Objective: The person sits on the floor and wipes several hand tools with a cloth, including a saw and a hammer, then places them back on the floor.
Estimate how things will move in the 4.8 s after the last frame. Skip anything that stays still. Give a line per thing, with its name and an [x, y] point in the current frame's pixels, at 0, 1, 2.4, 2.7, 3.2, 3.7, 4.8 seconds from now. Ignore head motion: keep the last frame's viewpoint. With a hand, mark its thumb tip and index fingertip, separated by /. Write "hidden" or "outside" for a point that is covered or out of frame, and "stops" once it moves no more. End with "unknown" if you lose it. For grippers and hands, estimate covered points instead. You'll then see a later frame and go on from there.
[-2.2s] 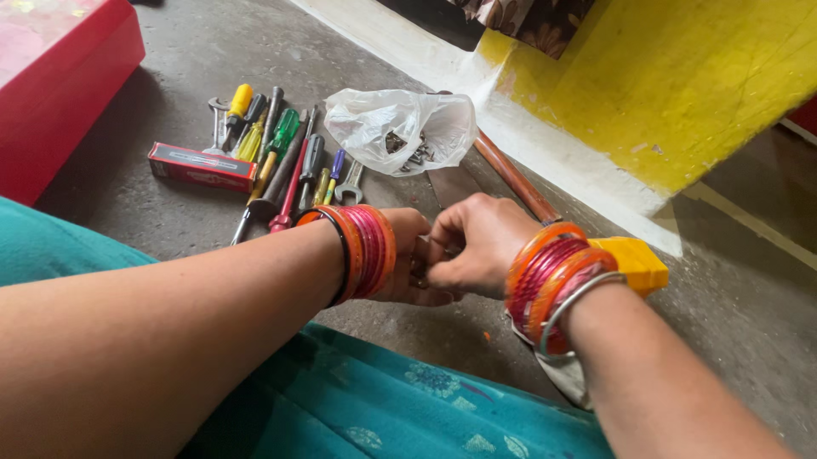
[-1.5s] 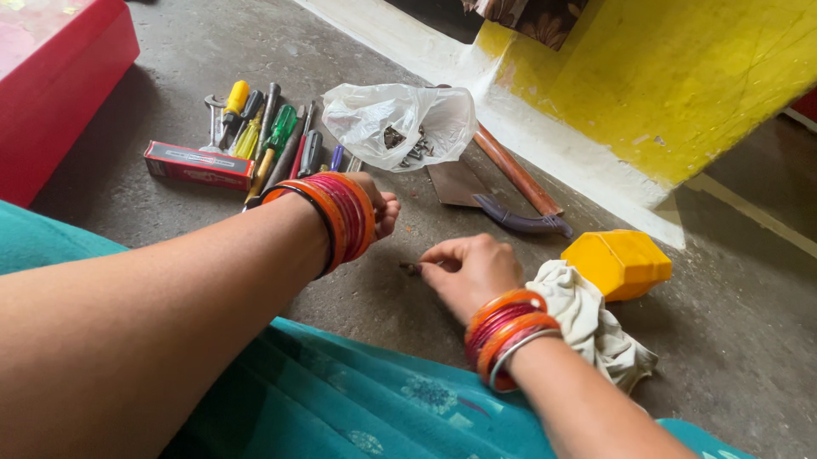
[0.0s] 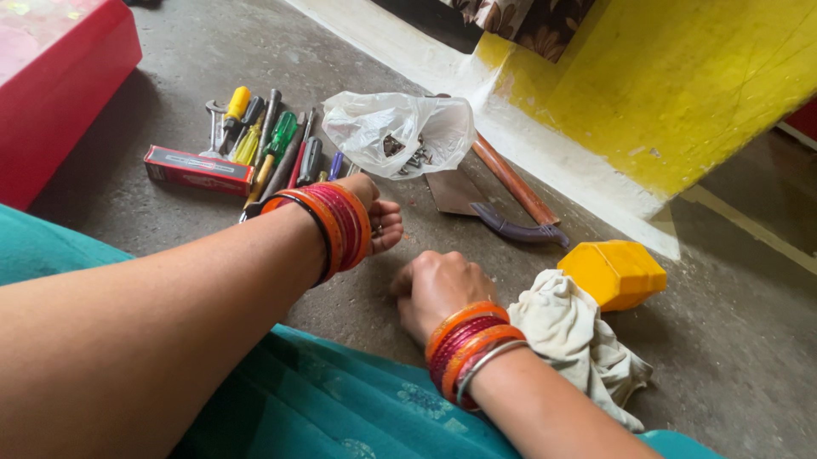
handful of small metal screws: [379, 229] [380, 239] hidden [531, 292] [507, 299] [478, 294] hidden
left hand: [372, 194]/[393, 207] [373, 201]/[403, 219] [473, 149]/[493, 180] [478, 278]/[472, 279] [474, 266]/[463, 267] [442, 162]/[463, 195] [356, 164]/[372, 191]
right hand: [414, 299]/[401, 294] [448, 295]/[424, 278] [485, 255]/[458, 251] [556, 274]/[538, 274] [526, 274]/[499, 260] [495, 257]/[446, 257] [482, 155]/[439, 174]

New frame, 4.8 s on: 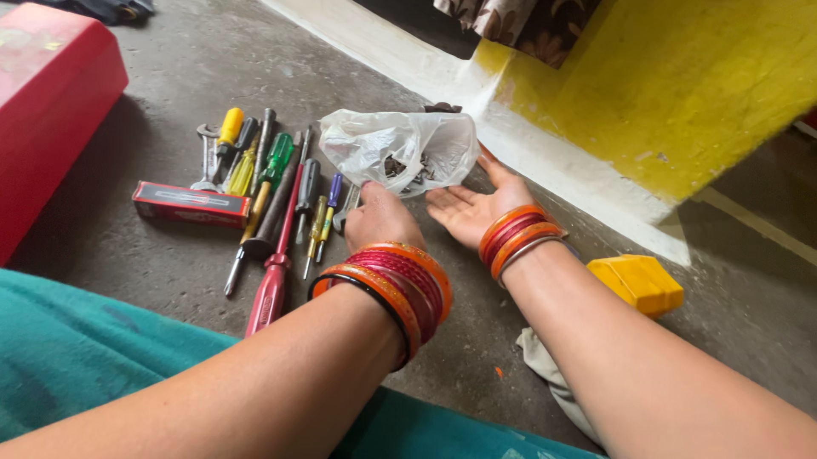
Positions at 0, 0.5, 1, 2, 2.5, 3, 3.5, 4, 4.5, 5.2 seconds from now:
translucent white plastic bag of screws: [398, 150] [420, 152] [468, 107] [471, 282] [483, 310] [454, 228] [408, 59] [375, 97] stops
off-white cloth rag: [551, 379] [551, 379] [551, 379] [551, 379] [551, 379] [551, 379] [551, 379] [551, 379] [618, 418] [680, 413]
yellow faceted plastic container: [637, 284] [637, 284] [637, 284] [637, 284] [637, 284] [637, 284] [637, 284] [637, 284] [651, 309] [668, 307]
left hand: [366, 183]/[383, 208] [420, 237]/[422, 200] outside [461, 222]/[380, 192] [533, 253]/[506, 235] [472, 140]/[466, 162] [424, 110]/[418, 130] [426, 173]/[416, 190] [448, 350]/[438, 292] [445, 257]/[420, 197]
right hand: [495, 164]/[450, 185] [449, 175]/[453, 163] outside [529, 217]/[530, 196] [551, 235]/[525, 206] [590, 259]/[577, 241] [577, 287]/[564, 274] [566, 317]/[558, 301] [608, 363]/[628, 350] [495, 361]/[519, 311]

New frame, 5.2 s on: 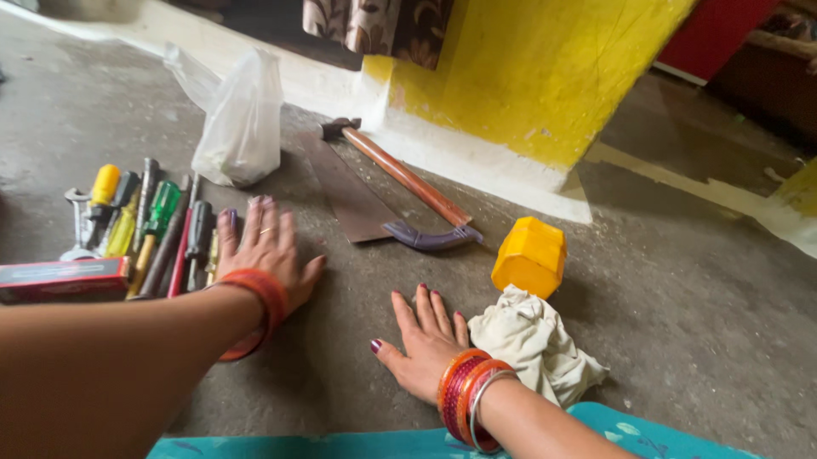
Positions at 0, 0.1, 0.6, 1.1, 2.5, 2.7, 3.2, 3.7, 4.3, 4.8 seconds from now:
hand saw with purple handle: [366, 215] [370, 216] [365, 222] [318, 250] [290, 278] [297, 275] [275, 241] [257, 221] [269, 224] [293, 220]
off-white cloth rag: [534, 344] [534, 344] [534, 344] [518, 348] [366, 359] [364, 367] [291, 373] [225, 383] [290, 367] [192, 272]
left hand: [319, 263]/[282, 212] [368, 257]/[340, 209] [388, 280]/[361, 232] [344, 329]/[321, 267] [349, 296]/[340, 318] [321, 286]/[319, 321] [314, 242]/[352, 267] [241, 211]/[299, 220] [269, 218]/[313, 220] [256, 222]/[303, 228]
right hand: [378, 348]/[402, 294] [378, 349]/[403, 294] [375, 356]/[405, 296] [490, 338]/[500, 298] [344, 378]/[359, 339] [352, 374]/[364, 340] [317, 293]/[324, 263] [264, 296]/[268, 278] [272, 283]/[283, 271] [213, 258]/[209, 261]

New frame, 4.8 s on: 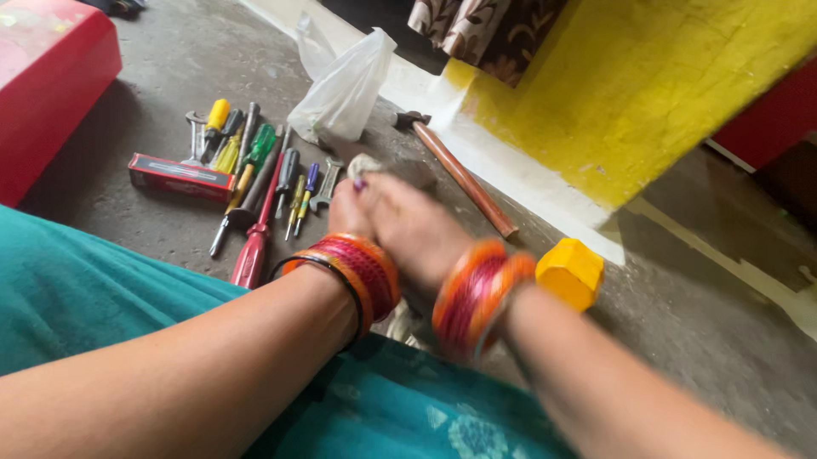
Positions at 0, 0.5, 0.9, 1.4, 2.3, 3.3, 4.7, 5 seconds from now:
hand saw with purple handle: [398, 175] [361, 189] [392, 172] [369, 171] [323, 168] [332, 161] [347, 159] [319, 123]
off-white cloth rag: [371, 176] [388, 223] [347, 189] [340, 176] [339, 147] [395, 225] [383, 208] [347, 160]
left hand: [353, 173]/[390, 188] [360, 169]/[383, 175] [328, 166]/[358, 156] [338, 158]/[373, 146] [322, 148]/[359, 135] [312, 141]/[356, 149] [312, 108]/[401, 136] [261, 94]/[348, 115]
right hand: [347, 182]/[332, 187] [354, 153]/[345, 154] [329, 189]/[308, 162] [336, 186]/[335, 172] [312, 136]/[308, 135] [394, 207]/[345, 185] [358, 119]/[367, 118] [340, 173]/[333, 149]

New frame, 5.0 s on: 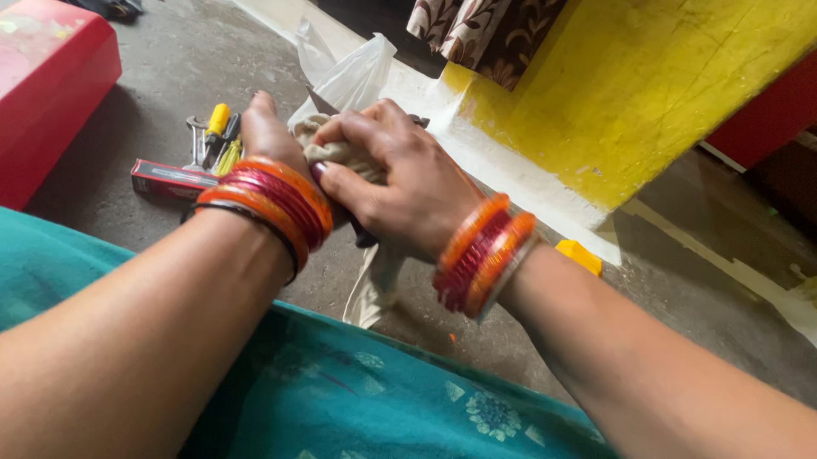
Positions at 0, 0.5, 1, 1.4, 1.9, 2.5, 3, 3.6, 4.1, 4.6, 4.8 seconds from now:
hand saw with purple handle: [324, 128] [342, 106] [450, 128] [444, 173] [412, 198] [409, 176] [402, 180] [408, 194] [403, 191] [411, 190] [405, 200]
off-white cloth rag: [351, 166] [371, 116] [421, 191] [439, 249] [410, 277] [399, 220] [382, 275] [373, 304] [395, 282] [378, 284] [392, 291]
left hand: [269, 96]/[354, 122] [299, 52]/[408, 86] [388, 125]/[386, 171] [388, 172]/[415, 233] [391, 227]/[394, 254] [364, 176]/[355, 199] [363, 181]/[359, 208] [354, 185]/[348, 214] [355, 185]/[346, 214] [377, 183]/[346, 219] [384, 201]/[353, 230]
right hand: [343, 179]/[338, 154] [346, 117]/[368, 104] [470, 115]/[477, 123] [469, 174]/[475, 166] [405, 234]/[407, 218] [404, 255]/[397, 200] [396, 241]/[388, 207] [383, 250]/[382, 219] [419, 258]/[385, 213] [379, 238]/[363, 206] [432, 268]/[388, 221]

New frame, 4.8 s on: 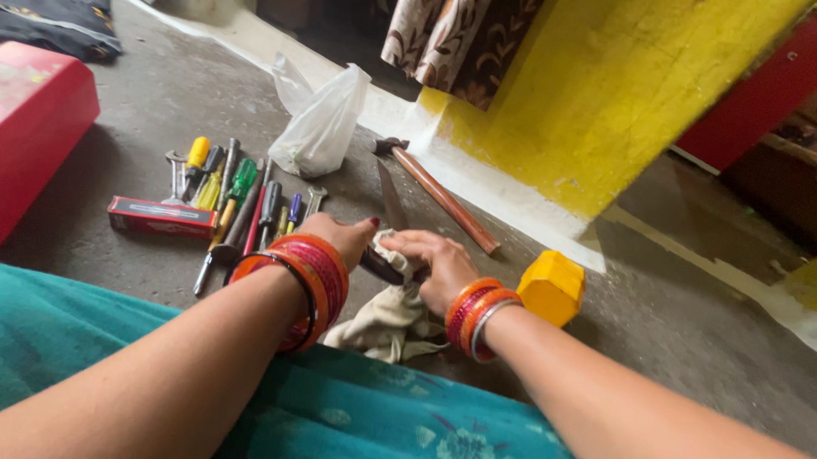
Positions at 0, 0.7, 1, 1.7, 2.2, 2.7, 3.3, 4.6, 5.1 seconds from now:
hand saw with purple handle: [394, 219] [393, 226] [407, 224] [405, 208] [383, 186] [409, 189] hidden [388, 243] [353, 251]
off-white cloth rag: [389, 310] [382, 315] [367, 323] [375, 299] [435, 198] [430, 232] [418, 224] [432, 282] [482, 275]
left hand: [374, 223]/[347, 254] [367, 224]/[342, 258] [356, 212]/[347, 248] [365, 219]/[359, 246] [407, 190]/[372, 183] [399, 232]/[382, 202] [398, 226]/[389, 215] [361, 179]/[344, 185] [253, 149]/[252, 177]
right hand: [426, 283]/[380, 242] [406, 278]/[376, 246] [367, 266]/[354, 236] [402, 258]/[379, 227] [475, 118]/[451, 126] [391, 137]/[385, 146] [380, 135]/[395, 149] [472, 246]/[466, 232] [529, 215]/[513, 223]

